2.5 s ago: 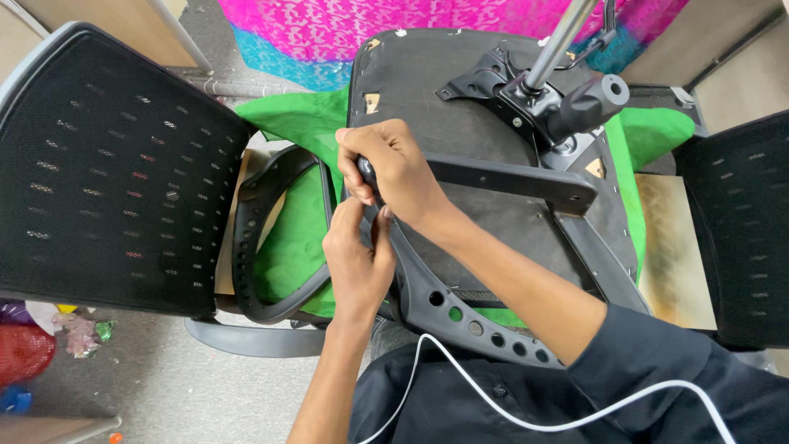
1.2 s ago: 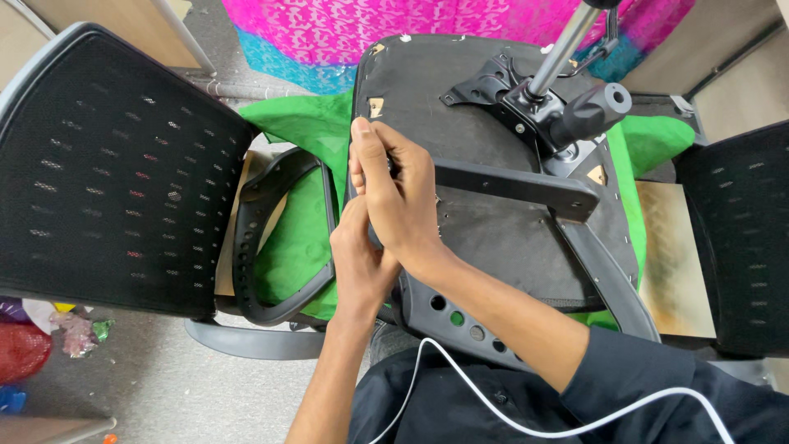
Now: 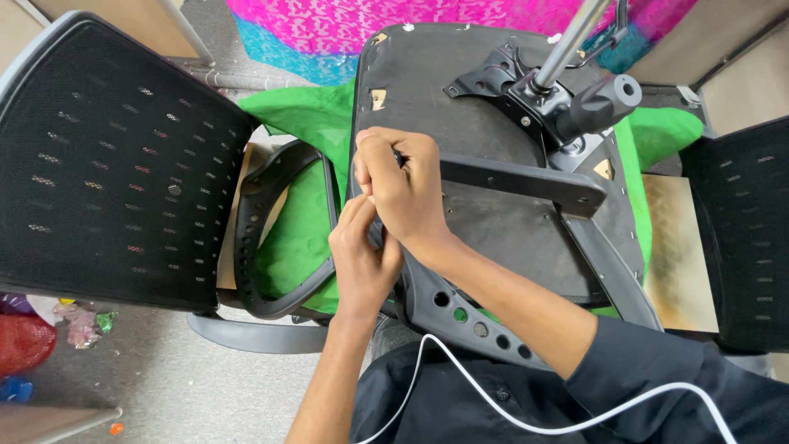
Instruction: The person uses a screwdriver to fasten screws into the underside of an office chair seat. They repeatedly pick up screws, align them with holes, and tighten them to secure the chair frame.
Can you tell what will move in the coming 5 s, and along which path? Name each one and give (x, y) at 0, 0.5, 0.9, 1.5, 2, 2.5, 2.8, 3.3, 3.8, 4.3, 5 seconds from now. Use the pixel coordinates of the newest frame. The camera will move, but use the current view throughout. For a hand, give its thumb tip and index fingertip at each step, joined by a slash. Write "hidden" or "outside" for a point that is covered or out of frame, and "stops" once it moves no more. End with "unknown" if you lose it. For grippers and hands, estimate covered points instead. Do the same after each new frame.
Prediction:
black-handled screwdriver: (399, 162) (387, 187) (381, 157) (402, 166) (391, 172) (385, 170) (383, 175) (394, 185) (370, 179) (375, 171) (387, 178)
left hand: (391, 222)/(386, 205) (397, 208)/(381, 201) (391, 211)/(388, 198) (395, 216)/(383, 191) (397, 206)/(394, 193) (392, 220)/(385, 195) (395, 214)/(376, 189) (396, 213)/(385, 196) (381, 220)/(383, 205) (396, 220)/(373, 193) (393, 215)/(389, 205)
right hand: (367, 144)/(375, 182) (351, 181)/(378, 205) (351, 157)/(375, 188) (367, 139)/(378, 180) (358, 140)/(388, 186) (389, 133)/(378, 180) (390, 136)/(377, 174) (376, 154)/(354, 180) (353, 141)/(368, 190) (378, 137)/(370, 179) (351, 136)/(379, 193)

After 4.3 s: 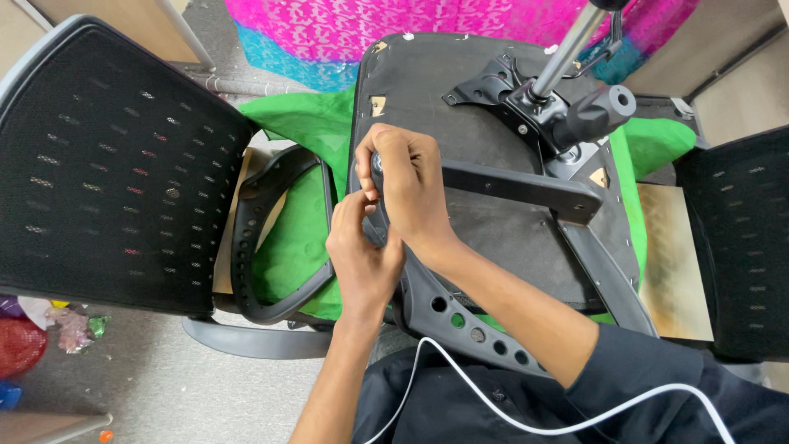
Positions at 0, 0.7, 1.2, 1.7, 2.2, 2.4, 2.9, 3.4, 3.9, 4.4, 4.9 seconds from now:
black-handled screwdriver: (377, 170) (389, 177) (379, 176) (380, 165) (443, 169) (473, 178) (568, 214) (577, 231) (621, 231) (621, 238) (595, 233)
black plastic armrest frame with holes: (427, 289) (427, 285) (428, 286) (430, 291) (432, 284) (433, 285) (441, 280) stops
left hand: (396, 220)/(375, 193) (393, 215)/(389, 205) (390, 216)/(386, 206) (387, 229)/(387, 198) (405, 206)/(404, 178) (409, 208)/(415, 187) (432, 238)/(437, 229) (435, 222)/(437, 226) (447, 226)/(450, 221) (442, 222)/(443, 228) (438, 222)/(439, 224)
right hand: (380, 136)/(372, 178) (355, 135)/(381, 192) (368, 135)/(375, 186) (395, 124)/(373, 164) (414, 184)/(426, 158) (464, 180)/(473, 151) (605, 191)/(602, 186) (622, 215)/(615, 214) (669, 213)/(666, 205) (671, 225)/(668, 217) (638, 219)/(638, 211)

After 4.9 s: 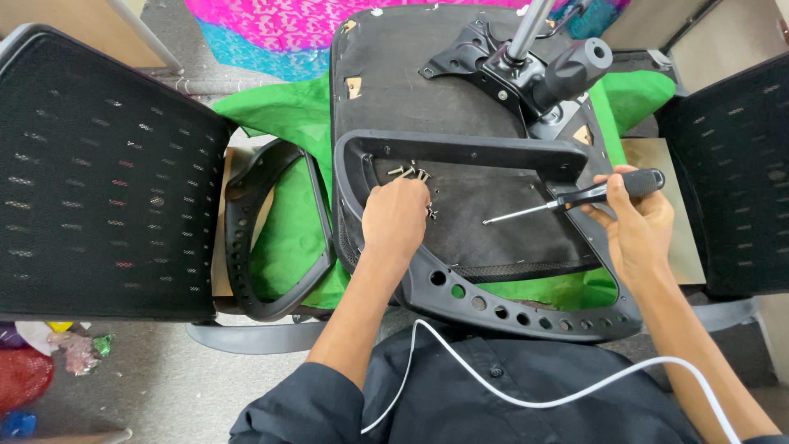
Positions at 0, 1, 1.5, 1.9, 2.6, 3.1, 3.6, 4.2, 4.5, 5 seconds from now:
black-handled screwdriver: (576, 199) (563, 201) (559, 199) (559, 199) (558, 199) (559, 199) (559, 198) (553, 190) (554, 183) (557, 182)
left hand: (418, 206)/(419, 208) (412, 208)/(418, 211) (414, 210)/(417, 206) (427, 210)/(424, 212) (435, 213)/(426, 210) (418, 213)/(422, 210) (421, 216)/(421, 207) (420, 212)/(419, 198) (437, 200)/(437, 191) (439, 198)/(440, 194)
right hand: (616, 179)/(616, 171) (604, 180)/(603, 172) (601, 179)/(599, 174) (602, 179)/(600, 171) (600, 179)/(599, 172) (600, 179)/(598, 173) (601, 180)/(601, 175) (601, 170)/(593, 168) (607, 164)/(597, 163) (610, 161)/(597, 161)

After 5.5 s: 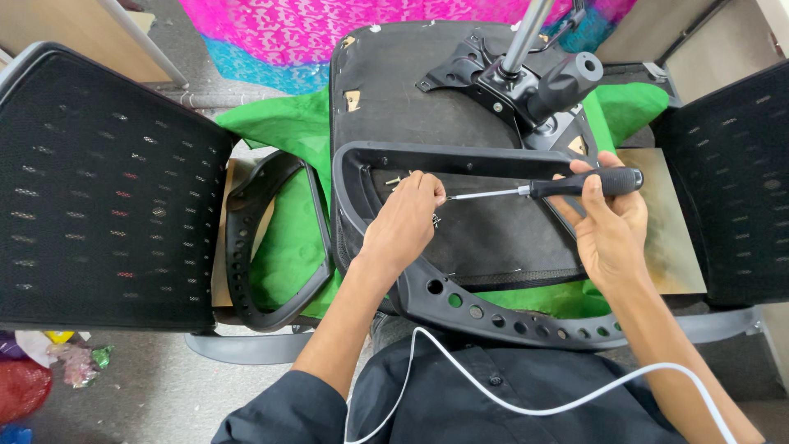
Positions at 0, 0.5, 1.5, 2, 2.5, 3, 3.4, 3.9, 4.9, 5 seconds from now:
black-handled screwdriver: (547, 189) (549, 190) (585, 181) (591, 179) (605, 171) (606, 166) (600, 173) (593, 162) (598, 175) (597, 175)
black plastic armrest frame with holes: (423, 271) (423, 271) (410, 256) (420, 267) (414, 251) (356, 193) (339, 177) (342, 180) stops
small metal screw: (448, 199) (447, 198) (479, 182) (483, 179) (491, 167) (491, 164) (488, 207) (508, 238) (521, 245) (521, 245)
left hand: (428, 206)/(434, 199) (431, 203)/(435, 196) (500, 343)/(472, 289) (466, 335)/(487, 306) (460, 327)/(508, 297) (395, 267)/(440, 237) (371, 253)/(413, 226) (504, 266)/(495, 248) (495, 251)/(485, 256) (496, 251)/(486, 256)
right hand: (595, 180)/(603, 156) (592, 193)/(620, 146) (634, 179)/(649, 153) (640, 178)/(655, 153) (662, 171)/(678, 145) (665, 164)/(683, 140) (649, 148)/(657, 135) (624, 119)/(633, 96) (615, 141)/(633, 109) (615, 143)/(631, 112)

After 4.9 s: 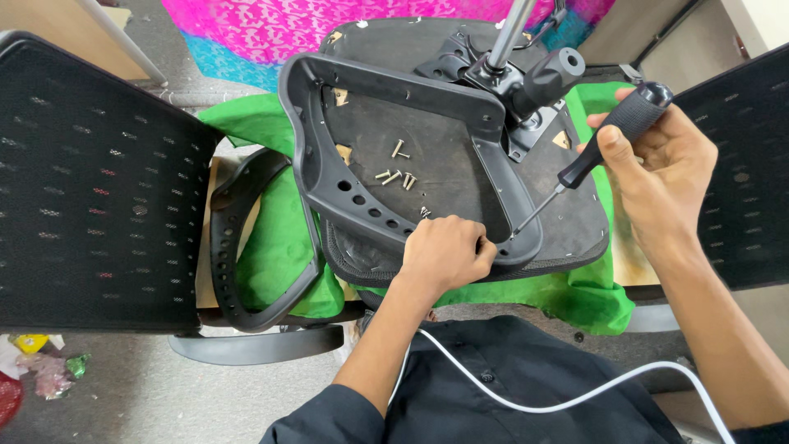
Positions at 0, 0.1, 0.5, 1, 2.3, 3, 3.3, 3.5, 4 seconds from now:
black-handled screwdriver: (587, 163) (586, 163) (583, 165) (572, 163) (563, 142) (471, 154) (466, 157) (462, 159) (440, 145)
small metal screw: (513, 236) (513, 236) (513, 238) (510, 239) (478, 222) (416, 229) stops
left hand: (487, 244)/(477, 249) (488, 244)/(478, 249) (488, 244)/(478, 249) (496, 247)/(497, 247) (401, 207)/(411, 202) (399, 232)/(402, 233) (399, 233)/(401, 232) (400, 232)/(403, 231) (405, 228)/(410, 228)
right hand: (603, 128)/(619, 97) (603, 130)/(617, 100) (595, 135)/(609, 103) (569, 156)/(587, 102) (565, 145)/(593, 82) (468, 161)/(488, 96) (464, 164)/(482, 95) (460, 164)/(477, 97) (432, 155)/(435, 98)

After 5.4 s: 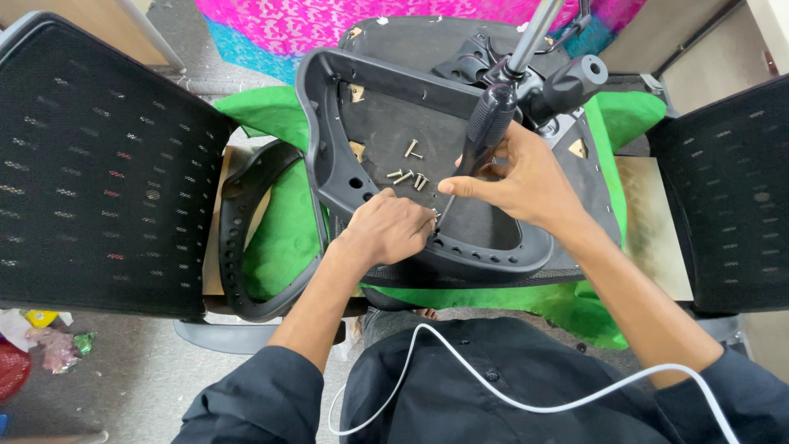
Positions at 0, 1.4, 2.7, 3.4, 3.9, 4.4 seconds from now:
right hand: (448, 189)/(465, 145) (460, 181)/(452, 146) (449, 186)/(460, 161) (451, 190)/(453, 163) (452, 184)/(446, 151) (449, 189)/(460, 161)

